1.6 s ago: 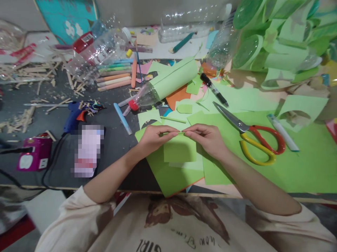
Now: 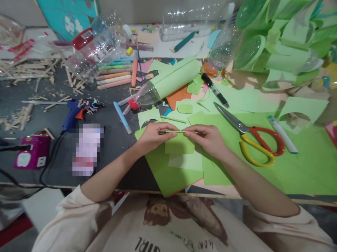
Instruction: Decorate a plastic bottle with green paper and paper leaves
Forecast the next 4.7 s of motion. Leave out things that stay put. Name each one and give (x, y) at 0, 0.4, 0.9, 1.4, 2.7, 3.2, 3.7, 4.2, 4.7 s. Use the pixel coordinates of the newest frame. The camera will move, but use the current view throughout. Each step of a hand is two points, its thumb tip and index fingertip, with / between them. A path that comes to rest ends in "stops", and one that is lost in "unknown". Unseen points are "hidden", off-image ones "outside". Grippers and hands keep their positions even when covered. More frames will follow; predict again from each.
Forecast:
right hand: (182, 134)/(180, 135) (183, 133)/(180, 135) (184, 133)/(181, 137) (184, 133)/(181, 135) (185, 132)/(182, 127) (185, 130)/(182, 127) (183, 133)/(180, 132) (184, 133)/(180, 131) (188, 129)/(188, 140)

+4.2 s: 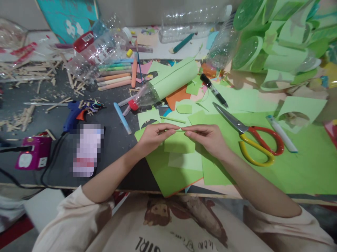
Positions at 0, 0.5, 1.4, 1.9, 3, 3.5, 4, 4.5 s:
right hand: (183, 133)/(180, 131) (187, 129)/(187, 140) (182, 133)/(185, 138) (182, 133)/(186, 139) (181, 135)/(187, 140) stops

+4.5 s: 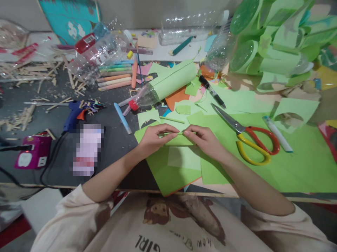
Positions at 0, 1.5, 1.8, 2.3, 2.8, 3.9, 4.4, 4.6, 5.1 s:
small green paper piece: (179, 140) (178, 139) (178, 138) (178, 137) (177, 134) (181, 139) (194, 125) (196, 123) (198, 119)
blue hot glue gun: (74, 113) (74, 113) (74, 113) (74, 113) (74, 113) (74, 113) (76, 109) (76, 110) (125, 95)
left hand: (179, 134)/(178, 134) (177, 133)/(180, 132) (177, 133)/(179, 133) (176, 134)/(178, 128) (175, 131)/(171, 124) (170, 126)/(169, 120) (90, 111)/(64, 116) (92, 119)/(71, 118) (135, 112)/(121, 100)
right hand: (181, 131)/(187, 141) (180, 135)/(182, 140) (179, 135)/(182, 139) (180, 134)/(183, 142) (180, 136)/(184, 139) (178, 143)/(185, 143) (191, 124)/(196, 128) (195, 122)/(198, 126) (197, 119)/(201, 122)

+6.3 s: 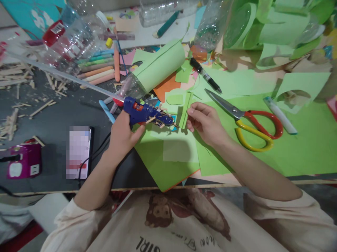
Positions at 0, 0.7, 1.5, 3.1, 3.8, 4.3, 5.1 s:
small green paper piece: (185, 111) (181, 117) (175, 127) (175, 123) (174, 123) (172, 125) (170, 128)
blue hot glue gun: (140, 112) (137, 111) (127, 107) (55, 114) stops
left hand: (143, 125)/(134, 108) (140, 123)/(132, 107) (132, 119)/(124, 105) unknown
right hand: (183, 110)/(190, 115) (179, 117)/(184, 121) (170, 132)/(178, 132) (174, 124)/(178, 127) (170, 123)/(177, 126) (170, 125)/(177, 129) (165, 132)/(174, 134)

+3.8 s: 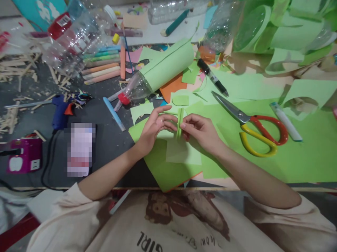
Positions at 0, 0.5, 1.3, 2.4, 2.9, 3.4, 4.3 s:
small green paper piece: (180, 124) (178, 126) (175, 130) (175, 122) (175, 127) (177, 130) (177, 126)
left hand: (162, 118)/(170, 109) (162, 119)/(170, 111) (179, 127)/(176, 128) (171, 122)/(163, 120) (179, 134)/(175, 123) (178, 133)/(178, 129) (178, 127)/(177, 126)
right hand: (177, 124)/(182, 128) (176, 127)/(182, 130) (171, 133)/(179, 136) (179, 127)/(178, 118) (182, 127)/(180, 129) (179, 132)/(179, 133) (182, 128)/(181, 132)

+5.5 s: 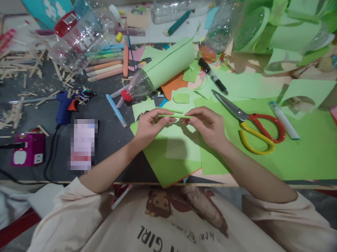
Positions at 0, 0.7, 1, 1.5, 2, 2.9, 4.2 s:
small green paper piece: (175, 117) (177, 120) (177, 119) (177, 124) (176, 121) (175, 117) (175, 117)
left hand: (174, 117)/(173, 116) (175, 121)/(176, 120) (172, 120)/(177, 119) (180, 127)/(177, 126) (172, 121)/(174, 123) (172, 116)/(169, 120) (172, 116)/(170, 118)
right hand: (187, 120)/(185, 118) (183, 121)/(183, 124) (184, 121)/(184, 124) (180, 125)/(177, 128) (183, 124)/(182, 122) (189, 117)/(186, 116) (185, 118)/(186, 122)

